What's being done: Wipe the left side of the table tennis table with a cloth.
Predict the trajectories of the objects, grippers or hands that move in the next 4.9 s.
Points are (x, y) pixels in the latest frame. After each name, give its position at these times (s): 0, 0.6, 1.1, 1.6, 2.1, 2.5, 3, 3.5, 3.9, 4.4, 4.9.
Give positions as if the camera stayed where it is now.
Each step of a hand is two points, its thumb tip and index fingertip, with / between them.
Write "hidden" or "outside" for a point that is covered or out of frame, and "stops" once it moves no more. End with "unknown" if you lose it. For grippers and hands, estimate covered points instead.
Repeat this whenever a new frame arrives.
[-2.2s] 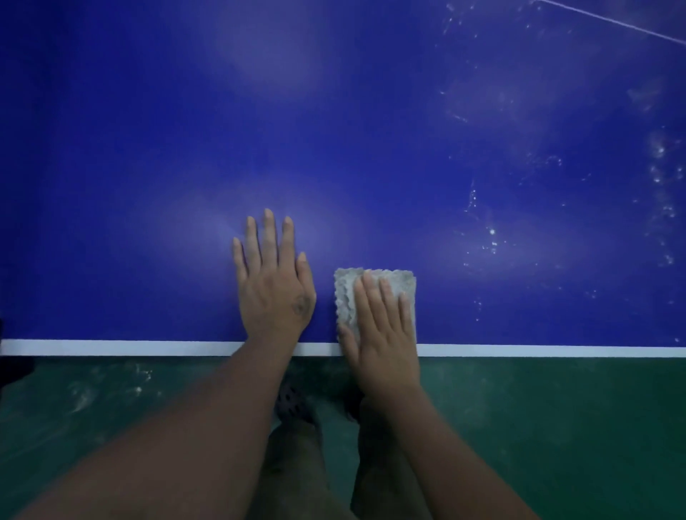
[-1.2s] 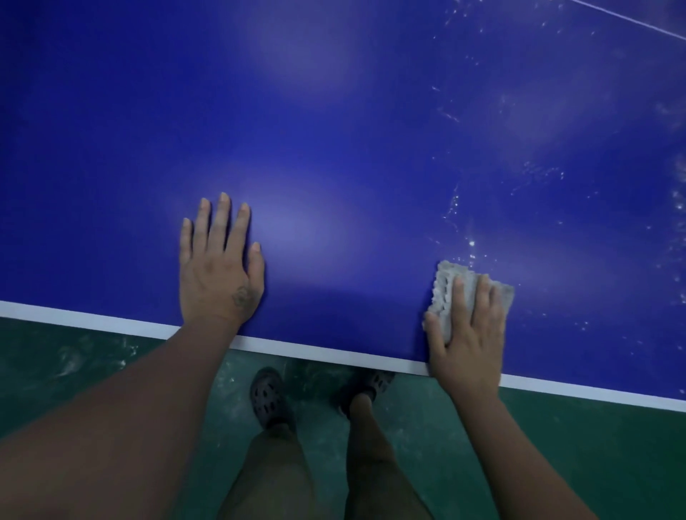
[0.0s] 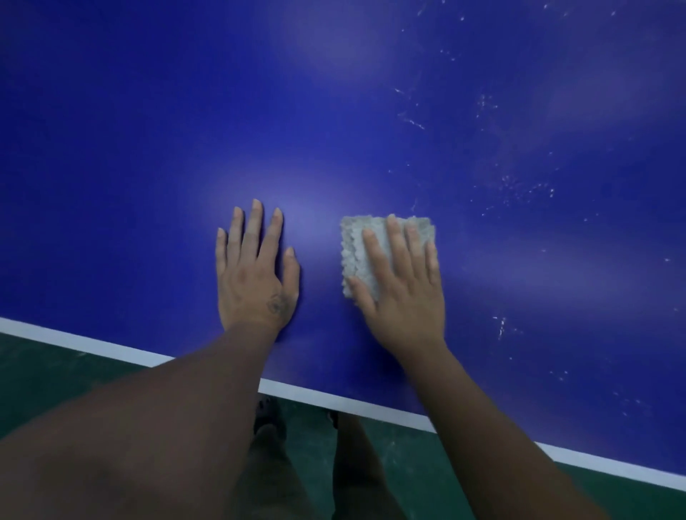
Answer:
light grey-blue cloth: (388, 258) (382, 209) (389, 196) (444, 181) (456, 99) (427, 80) (460, 63) (483, 29) outside outside outside
left hand: (285, 246)/(268, 208) (282, 245)/(268, 208) (282, 248)/(267, 207) (281, 249)/(266, 211) (322, 73)/(296, 36) (339, 71)/(316, 25) stops
right hand: (362, 274)/(379, 230) (354, 223)/(371, 182) (361, 208)/(382, 170) (415, 190)/(446, 155) (427, 111)/(457, 75) (399, 89)/(420, 53) (431, 71)/(460, 38) (453, 36)/(484, 5) outside outside outside

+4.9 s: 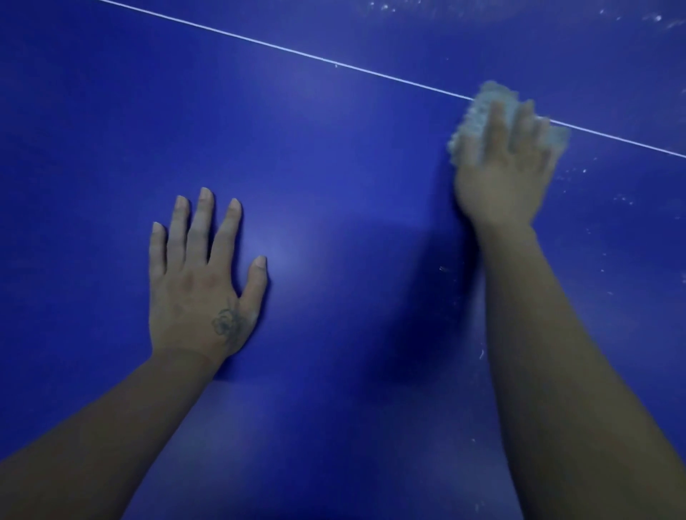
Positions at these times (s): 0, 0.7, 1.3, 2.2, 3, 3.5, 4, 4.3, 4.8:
light grey-blue cloth: (508, 137) (527, 184) (491, 222) (438, 316) (506, 334) (475, 391) (442, 470) (465, 450) (482, 506)
left hand: (255, 253)/(222, 199) (254, 255)/(221, 198) (254, 258)/(220, 200) (255, 258)/(218, 200) (318, 460)/(310, 391) (321, 460)/(316, 391) (320, 459)/(315, 392) (316, 456)/(315, 392) (319, 462)/(316, 396)
right hand: (475, 135)/(503, 106) (494, 177)/(531, 149) (454, 218)/(492, 186) (403, 326)/(425, 278) (470, 337)/(503, 297) (439, 399)/(461, 352) (408, 480)/(427, 427) (429, 451)/(465, 409) (442, 500)/(482, 459)

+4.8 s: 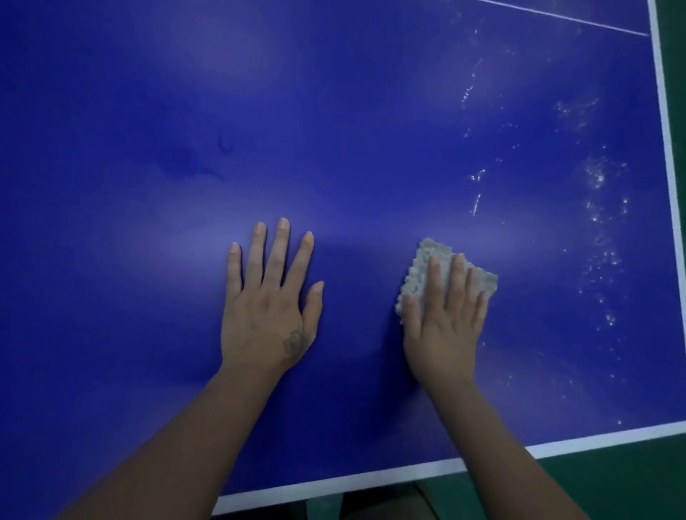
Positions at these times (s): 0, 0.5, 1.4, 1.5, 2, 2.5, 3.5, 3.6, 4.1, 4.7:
light grey-blue cloth: (445, 289) (455, 353) (458, 408) (460, 411) (477, 366) (523, 338) (508, 232) (516, 236) (508, 182) (487, 150)
left hand: (314, 282)/(299, 231) (317, 282)/(302, 231) (403, 357)/(376, 314) (403, 357)/(375, 313) (401, 355)/(374, 312) (398, 354)/(373, 310) (391, 352)/(368, 310) (392, 353)/(369, 310) (409, 207)/(380, 169) (407, 181)/(383, 137)
right hand: (416, 296)/(439, 260) (426, 366)/(446, 325) (432, 424)/(441, 378) (437, 430)/(442, 385) (454, 381)/(460, 337) (498, 349)/(510, 308) (481, 244)/(490, 208) (493, 245)/(504, 211) (485, 192)/(494, 157) (462, 164)/(471, 126)

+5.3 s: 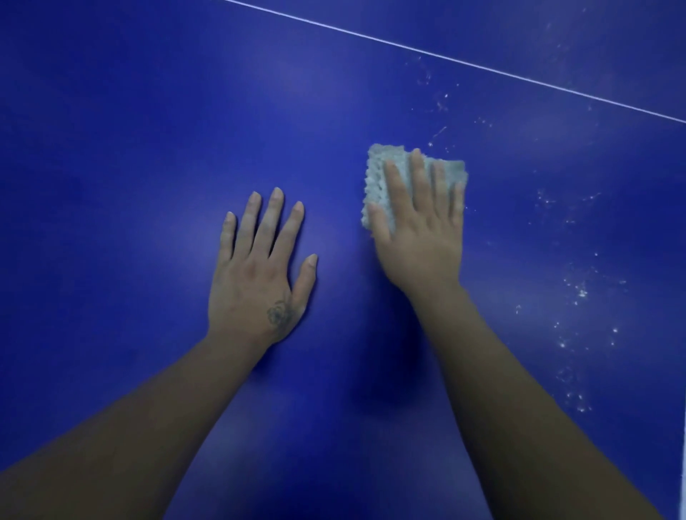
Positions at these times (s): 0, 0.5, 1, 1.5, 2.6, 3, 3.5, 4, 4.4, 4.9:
light grey-blue cloth: (413, 192) (404, 167) (402, 139) (514, 130) (553, 164) (415, 226) (438, 180) (484, 258) (508, 327) (469, 397)
right hand: (382, 202)/(401, 162) (370, 178)/(387, 137) (368, 154)/(383, 108) (471, 133)/(505, 101) (526, 164)/(547, 132) (386, 232)/(397, 190) (413, 178)/(431, 141) (460, 251)/(490, 221) (479, 326)/(504, 289) (439, 399)/(458, 356)

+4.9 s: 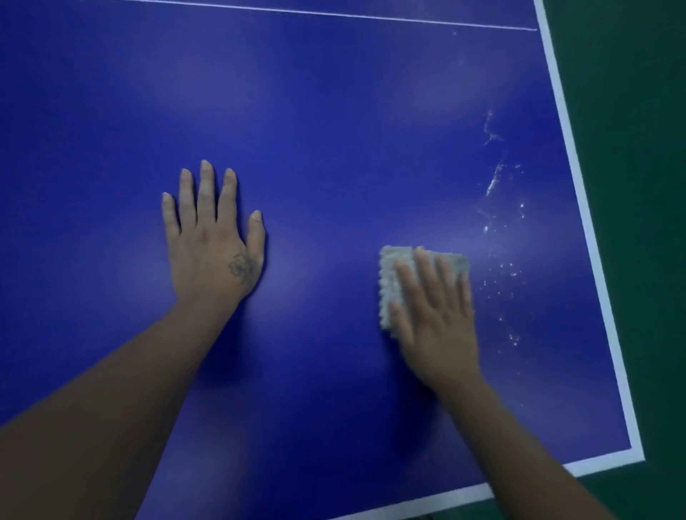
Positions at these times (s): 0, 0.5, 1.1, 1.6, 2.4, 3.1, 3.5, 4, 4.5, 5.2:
light grey-blue cloth: (424, 291) (395, 361) (444, 433) (485, 405) (534, 392) (560, 320) (482, 295) (495, 287) (538, 239) (485, 197)
left hand: (252, 210)/(218, 167) (254, 212)/(221, 170) (407, 254)/(377, 212) (406, 257)/(381, 214) (406, 255)/(383, 214) (402, 254)/(381, 213) (400, 253)/(380, 213) stops
right hand: (402, 301)/(407, 262) (374, 377)/(374, 332) (422, 456)/(418, 407) (463, 424)/(461, 377) (515, 410)/(509, 367) (539, 334)/(537, 295) (461, 314)/(459, 273) (472, 301)/(471, 260) (514, 248)/(520, 211) (462, 209)/(465, 171)

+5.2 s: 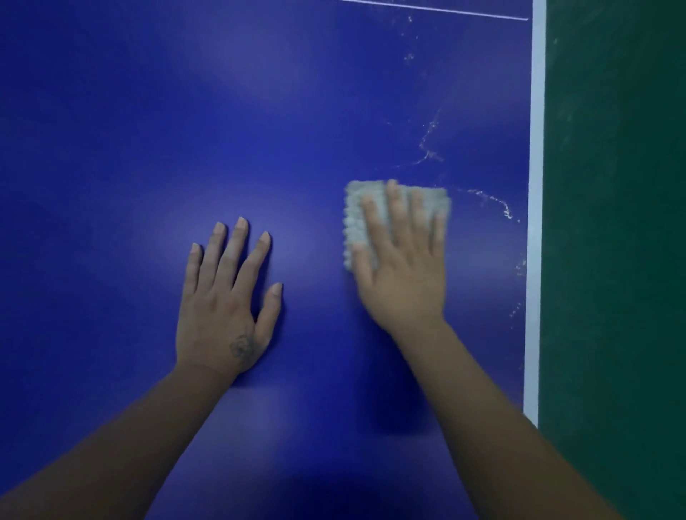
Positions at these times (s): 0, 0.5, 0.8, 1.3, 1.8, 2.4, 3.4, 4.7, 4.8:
light grey-blue cloth: (396, 228) (426, 177) (388, 117) (394, 98) (413, 50) (477, 78) (495, 156) (484, 356) (504, 360)
left hand: (270, 281)/(254, 231) (270, 282)/(255, 232) (277, 267)/(261, 221) (345, 140)/(319, 97) (346, 139)/(322, 93) (351, 139)/(323, 93) (354, 141)/(326, 93) (356, 145)/(327, 98) (356, 145)/(327, 99)
right hand: (364, 239)/(377, 193) (393, 185)/(413, 142) (356, 131)/(368, 86) (365, 110)/(373, 70) (385, 53)/(403, 16) (446, 80)/(468, 44) (463, 159)/(484, 119) (455, 369)/(465, 321) (472, 371)/(485, 323)

